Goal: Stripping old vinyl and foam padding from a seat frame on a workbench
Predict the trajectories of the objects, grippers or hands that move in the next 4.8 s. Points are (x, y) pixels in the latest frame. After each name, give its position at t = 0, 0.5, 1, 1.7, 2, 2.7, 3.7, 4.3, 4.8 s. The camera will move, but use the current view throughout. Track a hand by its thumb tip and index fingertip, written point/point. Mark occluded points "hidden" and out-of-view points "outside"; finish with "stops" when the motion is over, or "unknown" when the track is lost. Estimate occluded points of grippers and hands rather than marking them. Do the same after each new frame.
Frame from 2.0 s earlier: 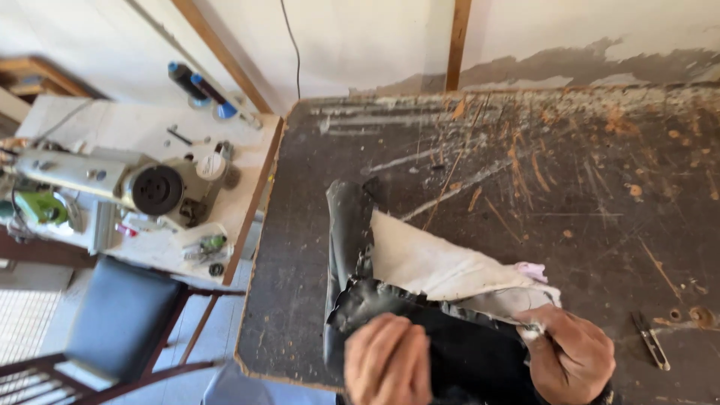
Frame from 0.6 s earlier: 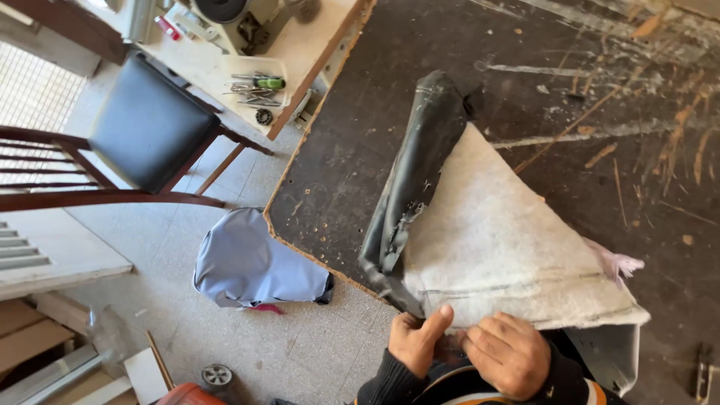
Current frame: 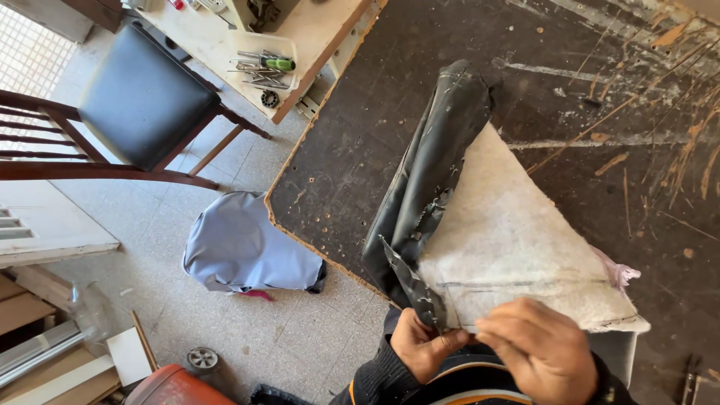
black vinyl seat cover with white padding: (493, 234) (488, 231) (487, 229) (492, 229) (509, 227) (502, 233) (495, 235) (504, 239) (498, 243)
left hand: (470, 335)/(473, 334) (449, 328)/(465, 311) (446, 322)/(455, 318) (455, 314)/(476, 315) (457, 315)/(480, 324) (477, 316)/(488, 316) (447, 307)/(460, 317) (440, 306)/(438, 303) (419, 294)/(413, 285)
right hand: (480, 336)/(479, 325) (461, 326)/(460, 309) (465, 321)/(469, 326) (697, 322)/(710, 327) (657, 345)/(657, 351) (498, 339)/(508, 344) (612, 322)/(618, 317) (569, 345)/(562, 351) (664, 380)/(700, 381)

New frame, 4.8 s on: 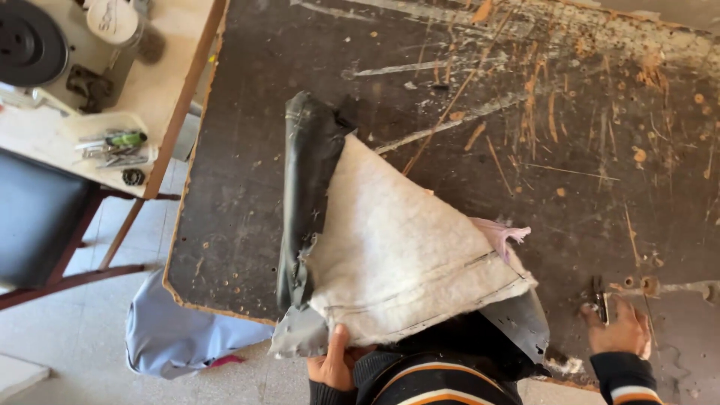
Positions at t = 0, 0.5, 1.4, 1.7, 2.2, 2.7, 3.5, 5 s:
black vinyl seat cover with white padding: (399, 245) (388, 249) (395, 252) (393, 248) (390, 248) (398, 251) (389, 259) (427, 260)
left hand: (340, 326)/(336, 316) (343, 328)/(341, 323) (344, 324)/(348, 322) (343, 323)/(353, 331) (342, 320)/(343, 322) (350, 322)/(358, 326) (419, 323)/(402, 322) (399, 274)/(399, 292)
right hand: (584, 306)/(610, 295) (499, 295)/(513, 289) (491, 294)/(507, 301) (568, 267)/(563, 275) (554, 288)/(558, 295) (453, 322)/(469, 296) (422, 259)/(422, 264) (418, 271)/(431, 258)

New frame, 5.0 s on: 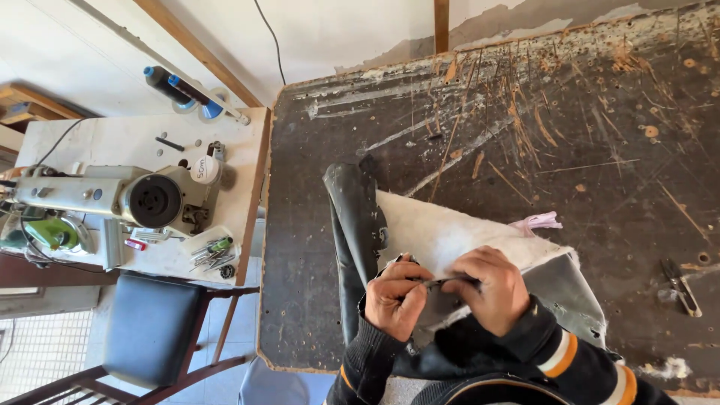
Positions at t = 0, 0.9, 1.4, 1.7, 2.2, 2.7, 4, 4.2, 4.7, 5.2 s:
black vinyl seat cover with white padding: (444, 270) (445, 265) (436, 259) (437, 261) (430, 259) (428, 257) (430, 258) (433, 257) (435, 256) (442, 261)
left hand: (421, 285)/(427, 301) (426, 272)/(434, 281) (437, 282)/(437, 295) (435, 283)/(434, 297) (441, 285)/(444, 282) (431, 272)/(442, 281) (434, 270)/(435, 287) (434, 269)/(425, 293) (446, 268)/(431, 289) (448, 285)/(441, 291)
right hand: (443, 283)/(449, 269) (442, 268)/(445, 270) (458, 254)/(454, 267) (441, 282)/(442, 264) (456, 281)/(449, 286) (454, 280)/(445, 278) (452, 280)/(456, 291) (468, 295)/(471, 294) (482, 270)/(479, 276) (496, 253)/(501, 263)

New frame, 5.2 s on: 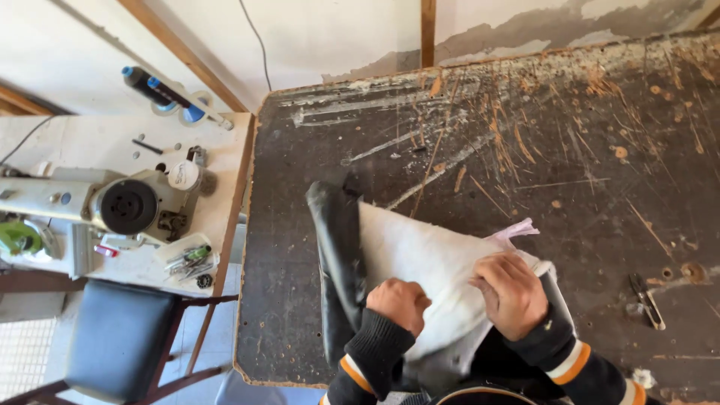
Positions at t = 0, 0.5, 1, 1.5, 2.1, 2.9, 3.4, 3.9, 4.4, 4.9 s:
black vinyl seat cover with white padding: (422, 279) (427, 284) (430, 285) (443, 305) (447, 299) (452, 289) (452, 287) (446, 290) (442, 302) (444, 298)
left hand: (428, 302)/(421, 307) (439, 353)/(429, 348) (435, 335)/(430, 338) (459, 342)/(447, 346) (468, 331)/(455, 335) (437, 298)/(466, 314) (453, 307)/(470, 312) (456, 371)/(439, 370) (474, 388)/(465, 384) (482, 366)/(447, 371)
right hand: (474, 274)/(479, 284) (478, 331)/(474, 319) (466, 315)/(465, 320) (453, 318)/(474, 318) (527, 256)/(535, 261) (471, 355)/(474, 325) (478, 331)/(476, 330) (479, 349)/(481, 356) (484, 384)/(490, 384) (542, 369)/(541, 364)

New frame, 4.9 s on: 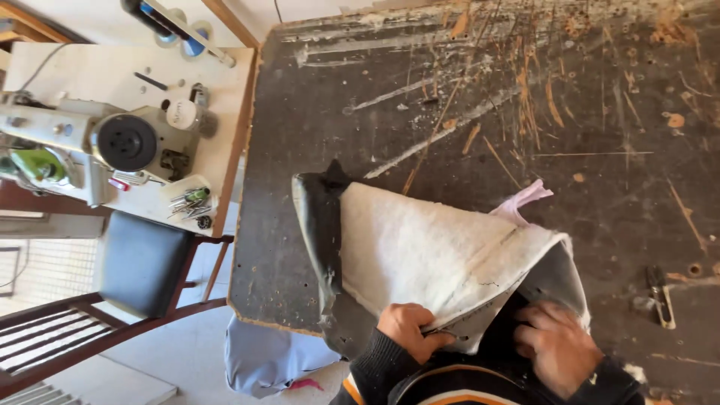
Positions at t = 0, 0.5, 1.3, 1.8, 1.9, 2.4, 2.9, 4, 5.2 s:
black vinyl seat cover with white padding: (428, 264) (424, 265) (395, 279) (398, 277) (397, 276) (396, 278) (396, 279) (400, 272) (406, 269)
left hand: (453, 336)/(416, 337) (387, 353)/(391, 363) (421, 371)/(429, 370) (429, 366)/(434, 368) (430, 366)/(435, 370) (422, 370)/(424, 376) (428, 363)/(432, 367) (413, 352)/(436, 376) (398, 356)/(417, 378)
right hand: (516, 348)/(517, 342) (433, 331)/(440, 339) (412, 368)/(416, 366) (424, 363)/(424, 367) (418, 365)/(420, 367) (420, 360)/(422, 366) (432, 345)/(440, 353) (455, 349)/(444, 349) (557, 313)/(551, 312)

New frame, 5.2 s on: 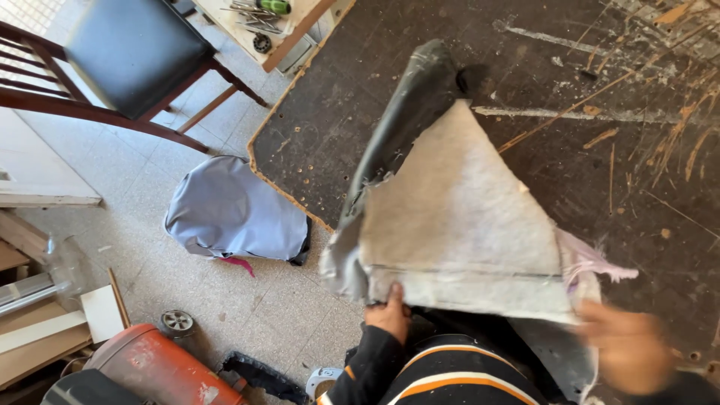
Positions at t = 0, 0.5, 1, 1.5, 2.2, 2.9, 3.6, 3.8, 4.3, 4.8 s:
black vinyl seat cover with white padding: (456, 214) (475, 213) (505, 216) (505, 219) (511, 220) (508, 219) (497, 219) (497, 221) (506, 226) (500, 228)
left hand: (405, 285)/(410, 311) (444, 304)/(440, 321) (484, 274)/(476, 268) (474, 268)/(474, 274) (486, 272)/(482, 283) (486, 274)/(484, 282) (483, 275)/(482, 282) (482, 275)/(481, 282) (486, 272)/(483, 284) (492, 271)/(484, 280)
right hand: (578, 324)/(571, 320) (553, 313)/(562, 290) (526, 270)/(527, 278) (498, 277)/(509, 272) (511, 282)/(518, 281) (521, 285)/(519, 284) (577, 293)/(560, 296) (576, 301)/(560, 311) (536, 298)/(519, 295) (623, 356)/(637, 366)

